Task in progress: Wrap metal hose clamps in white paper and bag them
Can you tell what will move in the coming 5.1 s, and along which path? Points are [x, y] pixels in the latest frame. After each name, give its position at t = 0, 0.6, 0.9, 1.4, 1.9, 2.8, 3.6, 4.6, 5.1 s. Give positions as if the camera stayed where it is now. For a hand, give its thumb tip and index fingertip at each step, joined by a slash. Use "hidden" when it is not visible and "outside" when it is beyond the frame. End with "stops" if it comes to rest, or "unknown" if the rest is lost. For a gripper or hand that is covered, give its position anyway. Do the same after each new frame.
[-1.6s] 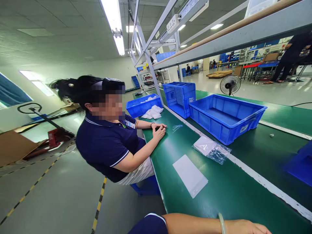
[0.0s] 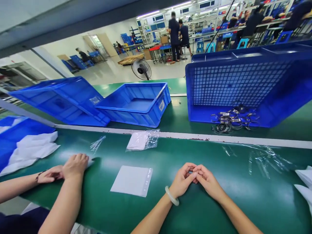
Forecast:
nested metal hose clamps: [223, 128] [223, 128] [223, 128] [223, 128] [223, 128] [223, 128] [220, 129] [198, 144] [195, 156]
pair of metal hose clamps: hidden hidden hidden hidden hidden hidden hidden [189, 147] [184, 158]
left hand: [197, 174]/[198, 169] [196, 174]/[200, 174] [196, 175]/[200, 175] [197, 176]/[200, 178] [196, 177]/[199, 177] [195, 178]/[198, 177] [197, 175]/[200, 174] [193, 169]/[194, 165] [186, 165]/[185, 158]
right hand: [195, 173]/[194, 174] [197, 173]/[197, 177] [197, 174]/[198, 179] [196, 176]/[198, 180] [196, 177]/[198, 181] [195, 177]/[198, 181] [221, 131]/[221, 127] [200, 150]/[198, 149] [196, 166]/[191, 161]

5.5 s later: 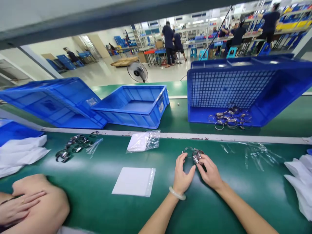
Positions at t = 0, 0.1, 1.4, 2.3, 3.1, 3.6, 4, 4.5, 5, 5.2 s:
nested metal hose clamps: [197, 157] [195, 162] [193, 166] [185, 152] [191, 163] [182, 158] [183, 158] [187, 157] stops
pair of metal hose clamps: [192, 154] [190, 156] [193, 171] [192, 179] stops
left hand: [193, 168]/[188, 156] [195, 171]/[189, 155] [198, 173]/[192, 158] [171, 155]/[177, 156] [196, 171]/[196, 171] [189, 164]/[190, 164] [188, 166]/[191, 161] [190, 169]/[194, 159] stops
right hand: [199, 167]/[197, 167] [199, 169]/[197, 168] [200, 169]/[201, 174] [191, 157]/[189, 159] [197, 153]/[193, 162] [191, 167]/[188, 162] [192, 162]/[190, 162] [192, 163]/[191, 161] [190, 167]/[190, 166] [190, 167]/[191, 166]

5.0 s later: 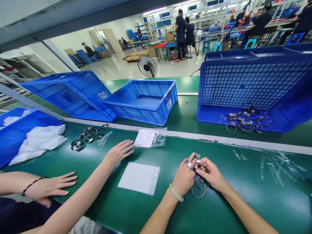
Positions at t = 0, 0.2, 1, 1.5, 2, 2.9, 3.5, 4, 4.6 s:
nested metal hose clamps: [195, 163] [196, 163] [204, 153] [205, 154] [207, 153] [206, 151] [205, 151] [207, 152] [202, 200]
pair of metal hose clamps: [199, 186] [199, 186] [199, 186] [213, 194] [195, 176] [176, 156] stops
white paper pouch: [139, 178] [139, 178] [139, 178] [139, 178] [139, 178] [140, 177] [147, 183] [183, 193] [182, 196]
left hand: [195, 170]/[203, 161] [195, 170]/[203, 162] [196, 171]/[201, 167] [206, 187]/[208, 172] [196, 166]/[195, 158] [149, 182]/[151, 183] [141, 182]/[143, 183] [187, 196]/[191, 196] [188, 201]/[191, 201]
right hand: [197, 170]/[198, 168] [197, 170]/[198, 168] [207, 160]/[203, 159] [207, 161]/[205, 161] [210, 160]/[207, 159] [208, 158]/[205, 157] [208, 158]/[205, 158] [209, 159]/[206, 158] [214, 211]/[207, 213]

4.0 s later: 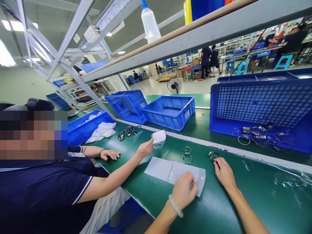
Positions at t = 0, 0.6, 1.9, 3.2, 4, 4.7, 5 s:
nested metal hose clamps: [214, 157] [204, 194] [199, 187] [199, 189] hidden hidden hidden
white paper pouch: [188, 177] [187, 182] [187, 176] [188, 176] [202, 180] [202, 193] [202, 191]
left hand: [191, 184]/[194, 184] [192, 191]/[194, 191] [201, 194]/[200, 200] [199, 197]/[199, 199] [192, 177]/[190, 179] [190, 210]/[189, 215] [194, 213]/[194, 220]
right hand: [216, 163]/[213, 163] [213, 205]/[207, 206] [205, 179]/[205, 182] [205, 181]/[207, 187] [217, 175]/[218, 181] [213, 221]/[211, 220] [198, 216]/[194, 213]

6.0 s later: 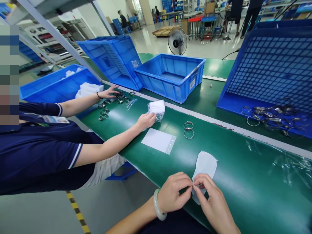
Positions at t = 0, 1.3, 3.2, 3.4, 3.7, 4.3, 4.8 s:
white paper pouch: [205, 170] [206, 174] hidden hidden hidden [211, 184] [205, 180]
clear adhesive backing strip: hidden hidden [301, 159] [284, 155] [272, 150] hidden hidden
right hand: [198, 186]/[195, 190] [198, 189]/[196, 191] outside/[310, 175] [295, 163]/[293, 166] [286, 158]/[285, 159] [268, 186]/[267, 179] [219, 178]/[217, 182]

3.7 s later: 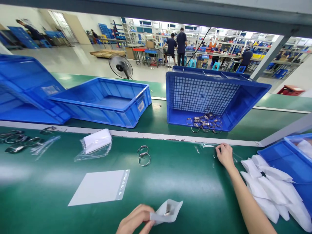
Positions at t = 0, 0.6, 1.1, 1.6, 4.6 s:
white paper pouch: hidden [167, 208] [158, 208] [162, 188] [263, 189]
right hand: [217, 148]/[217, 149] [208, 180]/[207, 174] [172, 196]/[172, 202] [174, 196]/[171, 196] [230, 179]/[230, 172]

